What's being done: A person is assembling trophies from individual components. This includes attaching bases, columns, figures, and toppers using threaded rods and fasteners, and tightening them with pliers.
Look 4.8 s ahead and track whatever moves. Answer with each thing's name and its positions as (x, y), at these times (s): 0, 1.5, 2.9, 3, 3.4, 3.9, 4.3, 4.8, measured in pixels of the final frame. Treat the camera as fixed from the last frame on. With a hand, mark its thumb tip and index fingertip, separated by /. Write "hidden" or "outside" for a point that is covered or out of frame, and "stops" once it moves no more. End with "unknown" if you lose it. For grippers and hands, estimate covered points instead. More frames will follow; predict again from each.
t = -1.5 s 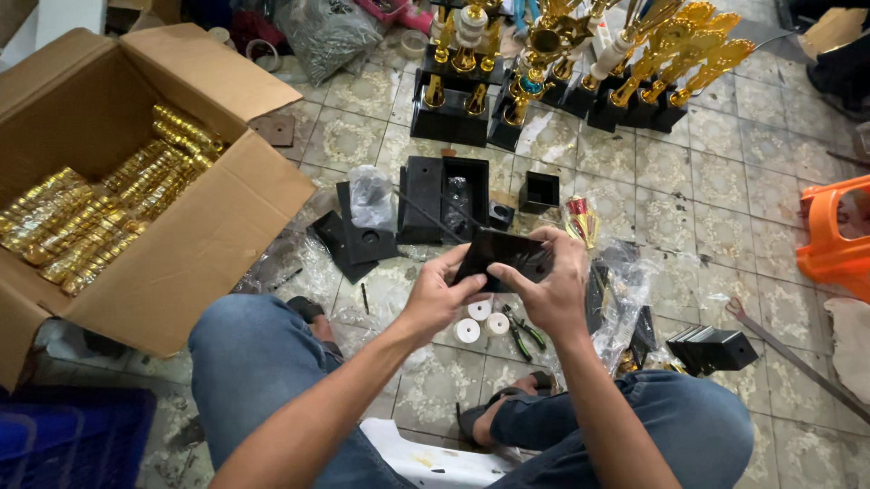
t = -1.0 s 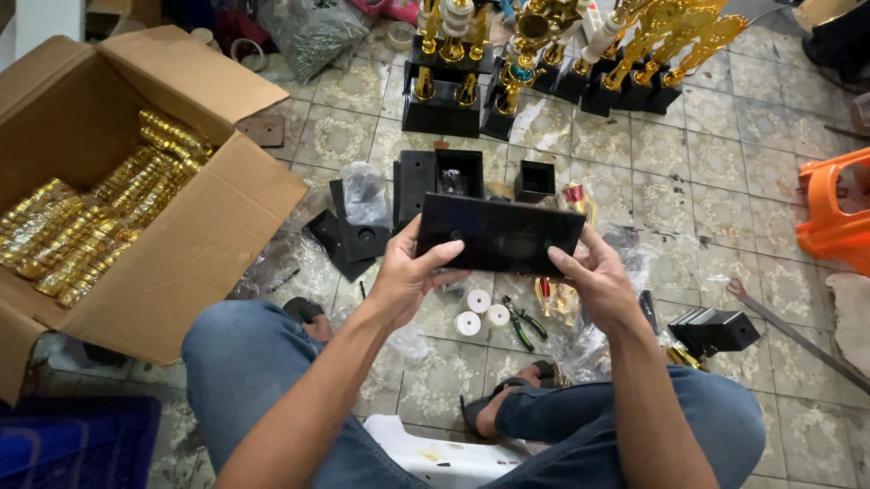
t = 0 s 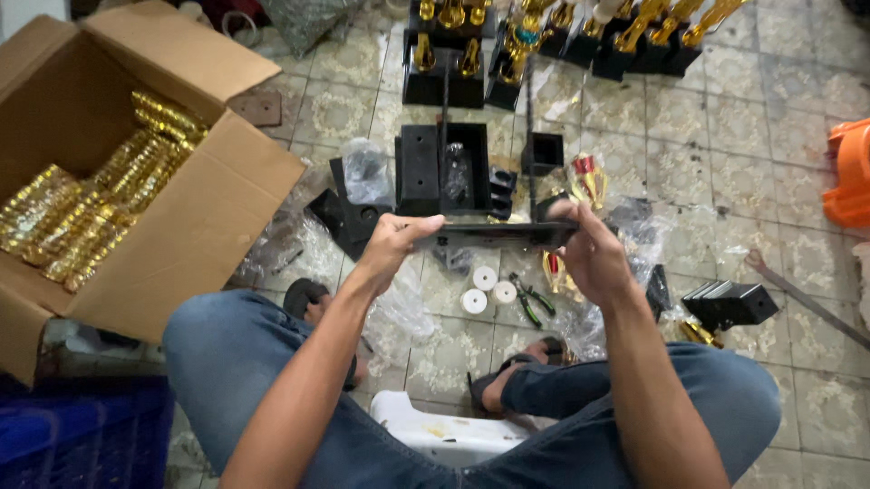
black base plate with two rods: (500, 231) (414, 295) stops
gold cone stack, down to its last cone: hidden hidden (643, 343) (643, 343) (643, 343) (651, 326) (731, 251) (503, 199)
clear plastic sleeve: hidden hidden hidden hidden hidden (655, 322) (715, 270) (492, 194)
left hand: (443, 228)/(446, 229) (372, 321)/(373, 324) (432, 331)/(433, 295) (437, 329)/(434, 295) (438, 349)/(427, 320) (448, 361)/(447, 342) (557, 310)/(553, 290) (483, 219)/(458, 183)
right hand: (588, 210)/(551, 217) (437, 301)/(428, 298) (696, 254)/(692, 252) (738, 260)/(735, 258) (646, 364)/(649, 346) (625, 340)/(628, 339) (699, 255)/(755, 229) (508, 209)/(526, 219)

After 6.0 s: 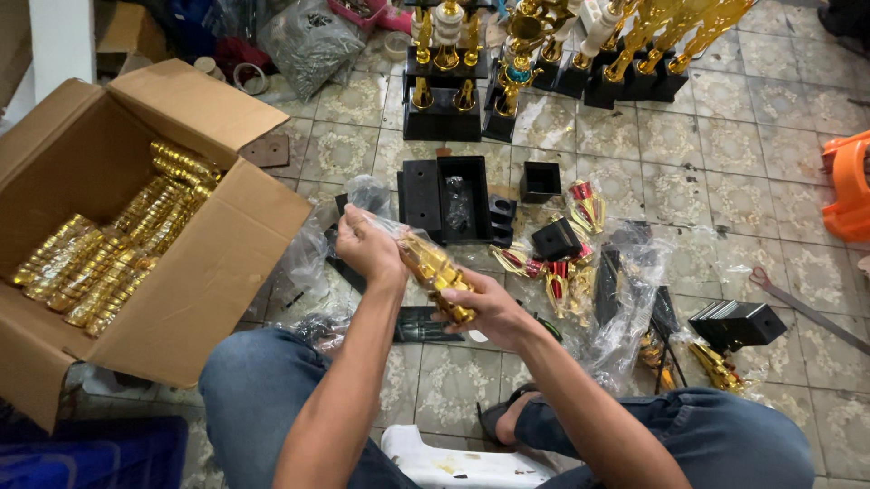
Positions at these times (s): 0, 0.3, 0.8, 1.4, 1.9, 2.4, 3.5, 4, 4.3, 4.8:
gold cone stack, down to its last cone: (438, 276) (450, 293) (462, 304) (455, 287) (453, 303) (484, 274) (488, 266) (488, 269) (478, 274) (498, 311)
gold cone piece: hidden hidden hidden hidden (403, 236) (391, 302) (407, 341) (403, 341) (396, 326) (396, 326)
clear plastic sleeve: (391, 234) (406, 254) (388, 244) (302, 260) stops
left hand: (353, 215)/(378, 225) (367, 203)/(379, 231) (320, 198)/(336, 210) (449, 249)/(446, 254) (394, 225)/(406, 235) (403, 316)/(386, 301) (414, 359)/(407, 334) (411, 372)/(399, 328) (409, 336)/(391, 304) (423, 261)/(412, 250)
right hand: (445, 300)/(436, 278) (469, 298)/(438, 301) (461, 305)/(448, 314) (455, 275)/(440, 303) (443, 293)/(442, 318) (492, 266)/(470, 271) (499, 259)/(474, 260) (495, 264)/(474, 258) (478, 280)/(463, 264) (476, 325)/(474, 314)

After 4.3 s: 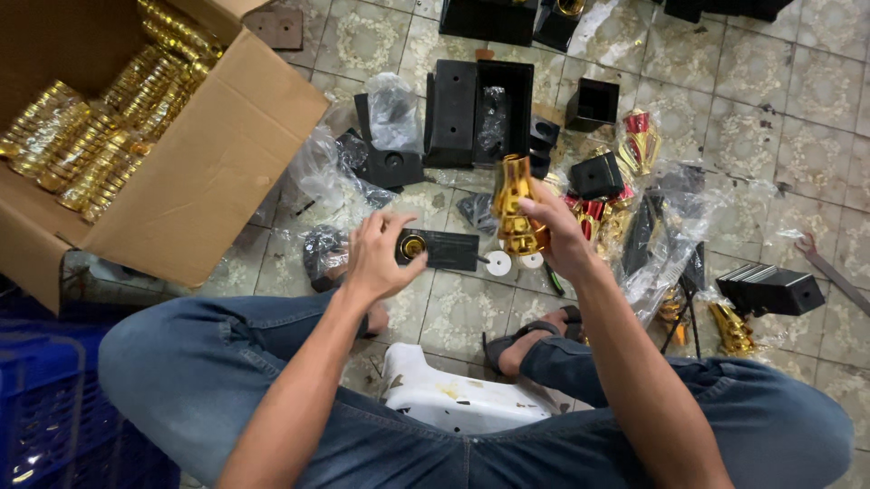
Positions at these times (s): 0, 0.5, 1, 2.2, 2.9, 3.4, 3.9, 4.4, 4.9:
gold cone stack, down to its last cone: (519, 206) (537, 251) (503, 292) (503, 281) (480, 305) (482, 322) stops
gold cone piece: hidden (458, 182) (484, 254) (479, 260) (459, 253) stops
white trophy column: (498, 264) (498, 264) (498, 264) (498, 264) (498, 264) (490, 261) (530, 250) (495, 257) (467, 248)
left hand: (433, 265)/(415, 227) (467, 185)/(453, 169) (507, 281)/(500, 249) (497, 262)/(493, 251) (476, 265)/(481, 260) (469, 292)/(463, 265) (453, 288)/(447, 275) (478, 266)/(485, 265) (455, 298)/(455, 284)
right hand: (523, 214)/(505, 193) (515, 265)/(512, 253) (506, 283)/(493, 281) (517, 273)/(496, 276) (477, 317)/(493, 300) (495, 278)/(494, 250) (517, 269)/(537, 239) (487, 276)/(494, 240) (459, 261)/(471, 234)

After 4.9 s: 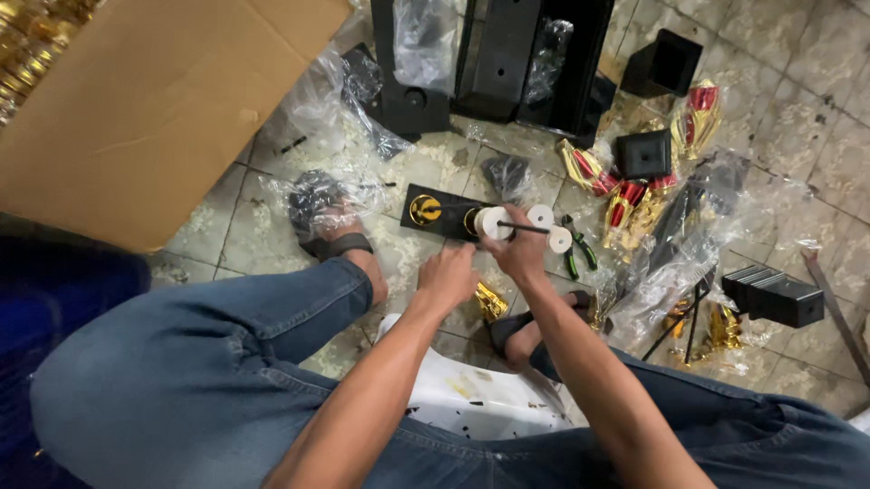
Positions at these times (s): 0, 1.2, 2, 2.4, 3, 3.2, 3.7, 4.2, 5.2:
black base plate with two rods: (447, 215) (447, 215) (449, 190) (454, 193) (451, 190) (452, 204) (464, 200) (472, 193) (475, 199)
gold cone stack, down to its last cone: (491, 303) (491, 303) (491, 303) (491, 303) (491, 303) (491, 303) (491, 303) (491, 303) (499, 278)
white trophy column: (495, 223) (489, 228) (489, 228) (489, 228) (489, 228) (489, 228) (489, 228) (507, 210) (517, 201)
white trophy column: (540, 217) (528, 214) (598, 145) (511, 188) (491, 192) (482, 190) (465, 181) (459, 188) (461, 181)
left hand: (474, 281)/(473, 262) (469, 226)/(470, 220) (476, 204)/(483, 196) (473, 200)/(477, 206) (472, 212)/(474, 198) (491, 226)/(464, 159) (481, 197)/(465, 166) (476, 200)/(452, 174) (477, 285)/(468, 242)
right hand: (485, 238)/(504, 208) (514, 243)/(509, 208) (572, 186)/(625, 119) (493, 228)/(522, 170) (477, 227)/(498, 173) (470, 227)/(489, 171) (550, 236)/(540, 199) (496, 229)/(508, 193) (490, 302)/(501, 290)

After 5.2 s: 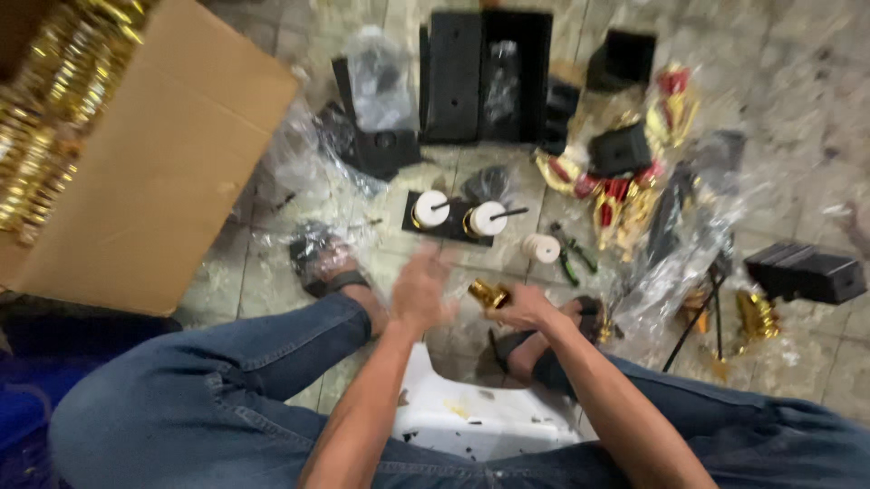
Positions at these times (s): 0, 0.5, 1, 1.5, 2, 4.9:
gold cone stack, down to its last cone: (489, 295) (512, 302) (573, 229) (545, 203) (544, 220) (496, 219)
gold cone piece: hidden hidden (434, 214) (459, 198) (436, 210) (436, 209)
left hand: (462, 305)/(448, 265) (509, 332)/(487, 308) (470, 239)/(423, 201) (476, 224)/(455, 185) (446, 229)/(435, 202) (389, 125)/(388, 102)
right hand: (480, 320)/(494, 306) (495, 343)/(502, 285) (545, 258)/(588, 217) (525, 225)/(554, 174) (525, 235)/(545, 185) unknown

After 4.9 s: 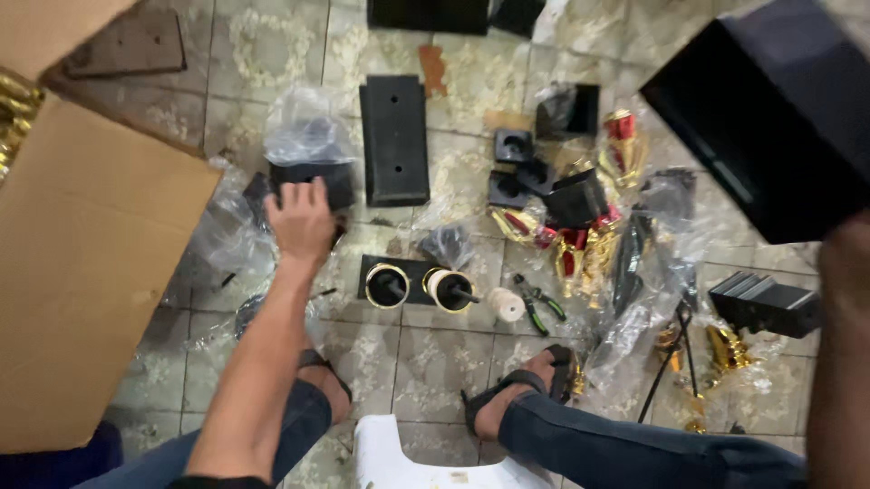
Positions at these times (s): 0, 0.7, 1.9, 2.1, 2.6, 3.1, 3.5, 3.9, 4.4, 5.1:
black hollow rectangular base: hidden (834, 273) (716, 221) (712, 227) (663, 315) (606, 363) (608, 409) (595, 468) (592, 418) (592, 435)
black cover plate with two round recesses: (311, 177) (286, 210) (296, 184) (320, 127) (587, 291) (517, 257) (503, 237) (513, 280) (518, 257) (515, 264)
left hand: (324, 208)/(320, 185) (286, 234)/(270, 222) (340, 238)/(284, 197) (352, 245)/(289, 157) outside (422, 373)/(388, 266) (413, 325)/(437, 297) (471, 408)/(425, 298) (454, 425)/(420, 291) (468, 462)/(422, 299)

